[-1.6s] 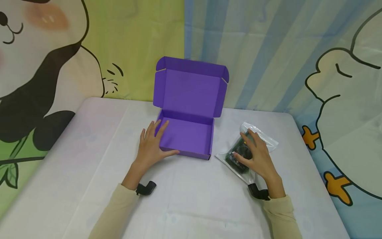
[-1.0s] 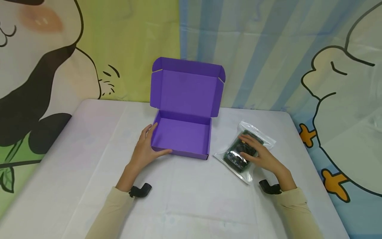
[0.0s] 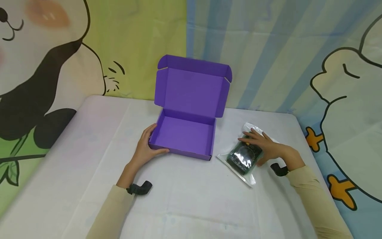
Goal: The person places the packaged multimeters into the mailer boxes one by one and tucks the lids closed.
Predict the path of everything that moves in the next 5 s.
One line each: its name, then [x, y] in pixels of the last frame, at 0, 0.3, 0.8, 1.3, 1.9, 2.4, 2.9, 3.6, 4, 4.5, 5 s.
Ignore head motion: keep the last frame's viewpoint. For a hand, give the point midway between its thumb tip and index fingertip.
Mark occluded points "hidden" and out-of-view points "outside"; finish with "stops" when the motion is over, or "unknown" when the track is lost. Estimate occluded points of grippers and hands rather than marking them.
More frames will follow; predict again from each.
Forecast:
green multimeter in clear plastic bag: [247, 154] [246, 154] [245, 155] [247, 155] [245, 150] [244, 146] [240, 141] [233, 134] [227, 133] [219, 132] [209, 135]
right hand: [247, 154] [247, 155] [244, 156] [245, 156] [243, 150] [243, 148] [240, 143] [235, 136] [228, 134] [219, 134] [210, 136]

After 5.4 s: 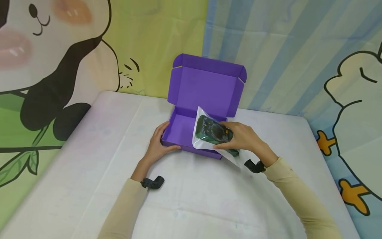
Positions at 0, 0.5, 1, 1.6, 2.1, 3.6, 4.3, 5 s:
green multimeter in clear plastic bag: [217, 133] [212, 131] [209, 128] [203, 123] [201, 121] [201, 126] [198, 129] [197, 131]
right hand: [217, 136] [211, 134] [208, 130] [202, 125] [201, 122] [199, 126] [197, 129] [196, 131]

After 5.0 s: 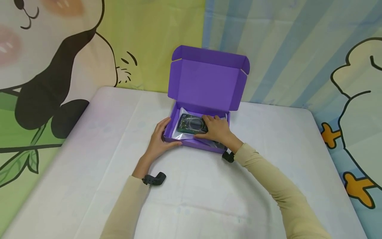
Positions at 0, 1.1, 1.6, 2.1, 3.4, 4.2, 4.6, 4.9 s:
left hand: [174, 132] [173, 131] [173, 131] [171, 128] [169, 93] [169, 97] stops
right hand: [197, 127] [197, 124] [204, 119] [221, 116] [244, 98] [237, 105] [235, 109] [235, 111]

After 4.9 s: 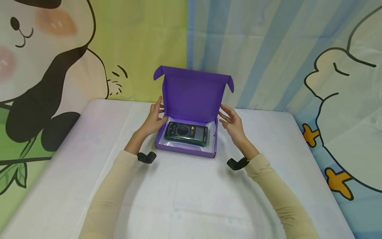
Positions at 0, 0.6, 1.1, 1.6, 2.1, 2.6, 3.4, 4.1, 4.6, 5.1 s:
purple cardboard mailer box: [191, 115] [190, 117] [190, 119] [190, 121] [188, 125] [188, 129] stops
left hand: [161, 107] [162, 111] [161, 113] [160, 117] [160, 121] [160, 125] [149, 117] [150, 118] [150, 124] [150, 133]
right hand: [222, 115] [223, 117] [224, 114] [226, 116] [224, 122] [224, 125] [226, 124] [218, 129] [217, 135] [217, 144]

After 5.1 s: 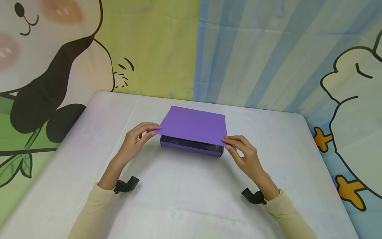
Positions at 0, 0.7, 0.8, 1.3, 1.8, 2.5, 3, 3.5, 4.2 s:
left hand: [155, 130] [156, 141] [156, 142] [157, 149] [157, 151] [159, 155] [160, 156] [159, 155] [162, 148]
right hand: [223, 145] [223, 152] [223, 153] [221, 160] [220, 162] [223, 162] [222, 161] [222, 163] [222, 157]

